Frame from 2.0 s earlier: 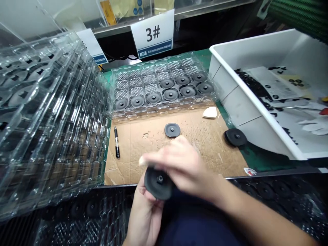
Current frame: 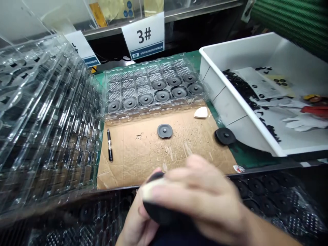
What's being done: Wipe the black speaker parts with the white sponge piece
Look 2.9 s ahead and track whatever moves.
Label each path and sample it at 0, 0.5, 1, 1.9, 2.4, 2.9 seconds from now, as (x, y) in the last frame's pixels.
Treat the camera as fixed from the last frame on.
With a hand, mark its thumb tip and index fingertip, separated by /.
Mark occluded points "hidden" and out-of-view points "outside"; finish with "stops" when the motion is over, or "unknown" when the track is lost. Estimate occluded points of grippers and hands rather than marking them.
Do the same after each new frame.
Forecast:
black speaker part: (160, 200) (159, 195) (156, 189) (150, 180) (143, 182) (149, 186)
white sponge piece: (151, 189) (164, 178) (147, 167) (147, 184) (166, 176) (148, 155)
left hand: (143, 200)/(155, 174) (148, 186)/(161, 181) unknown
right hand: (178, 185)/(161, 179) (166, 179)/(150, 184) (164, 183)/(145, 176) (150, 188)/(138, 182) (172, 180)/(151, 179) (159, 155)/(145, 153)

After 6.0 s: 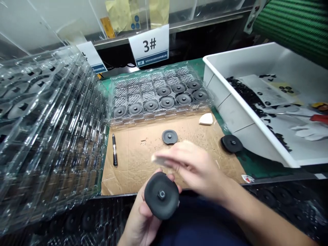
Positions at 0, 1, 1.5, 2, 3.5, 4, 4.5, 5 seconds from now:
black speaker part: hidden (155, 186) (158, 190) (162, 194) (165, 210) (155, 186) (153, 181) (153, 186)
white sponge piece: (160, 161) (150, 191) (155, 184) (160, 160) (149, 203) (180, 172) (141, 189) (185, 176)
right hand: (168, 166)/(154, 165) (155, 196)/(142, 194) (169, 196)/(151, 193) (168, 161)/(155, 159) (164, 189)/(151, 199) (178, 171)/(172, 168) (161, 199)/(143, 193) (187, 173)/(181, 168)

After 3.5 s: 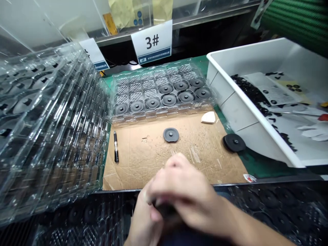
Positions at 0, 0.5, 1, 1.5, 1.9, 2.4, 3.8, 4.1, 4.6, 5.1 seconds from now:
black speaker part: (165, 206) (155, 182) (153, 178) (153, 182) (153, 182) (153, 182) (160, 194) (153, 196) (149, 192) (146, 189)
white sponge piece: (149, 198) (182, 171) (140, 184) (188, 175) (158, 203) (193, 176) (154, 162) (168, 175) (146, 181) (152, 161)
left hand: (158, 207)/(166, 180) (144, 192)/(151, 164) (147, 193)/(151, 167) (140, 195)/(150, 162) (149, 192)/(151, 165) (142, 194)/(148, 162) (146, 199)/(160, 176) (134, 204)/(152, 173) unknown
right hand: (164, 184)/(151, 194) (178, 169)/(173, 165) (160, 194)/(144, 188) (188, 170)/(181, 165) (160, 198)/(146, 201) (192, 174)/(183, 169) (166, 164)/(153, 165) (171, 173)/(164, 171) (152, 190)/(143, 192) (153, 165)/(141, 166)

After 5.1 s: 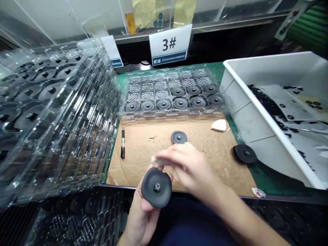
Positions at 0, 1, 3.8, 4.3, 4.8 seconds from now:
left hand: (146, 203)/(151, 169) (168, 199)/(132, 168) unknown
right hand: (167, 165)/(154, 164) (185, 171)/(178, 162) unknown

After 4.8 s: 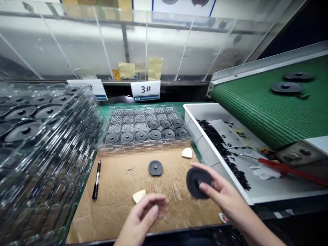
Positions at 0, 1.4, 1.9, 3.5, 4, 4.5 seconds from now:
white sponge piece: (139, 196) (139, 196) (138, 193) (148, 200) (155, 210) (156, 205)
black speaker part: (199, 183) (93, 230) (100, 221) (156, 234) (132, 215) (128, 218)
right hand: (197, 180)/(190, 164) (133, 209)/(133, 187) (136, 197)/(132, 188) (156, 216)/(141, 211) (156, 209)/(150, 198) (157, 207)/(152, 199)

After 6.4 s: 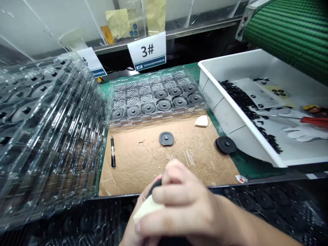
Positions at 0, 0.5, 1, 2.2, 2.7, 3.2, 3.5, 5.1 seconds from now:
white sponge piece: (148, 209) (174, 162) (176, 166) (154, 208) (164, 173) (142, 170) (165, 171) (150, 169)
black speaker part: hidden (152, 198) (145, 186) (149, 186) (164, 194) (154, 192) (150, 191) (146, 184)
right hand: (163, 216)/(145, 220) (173, 158)/(165, 147) (179, 166)/(174, 161) (156, 198)/(139, 193) (179, 185)/(161, 179) (157, 175)/(145, 175) (167, 167)/(161, 167) (161, 177)/(148, 171)

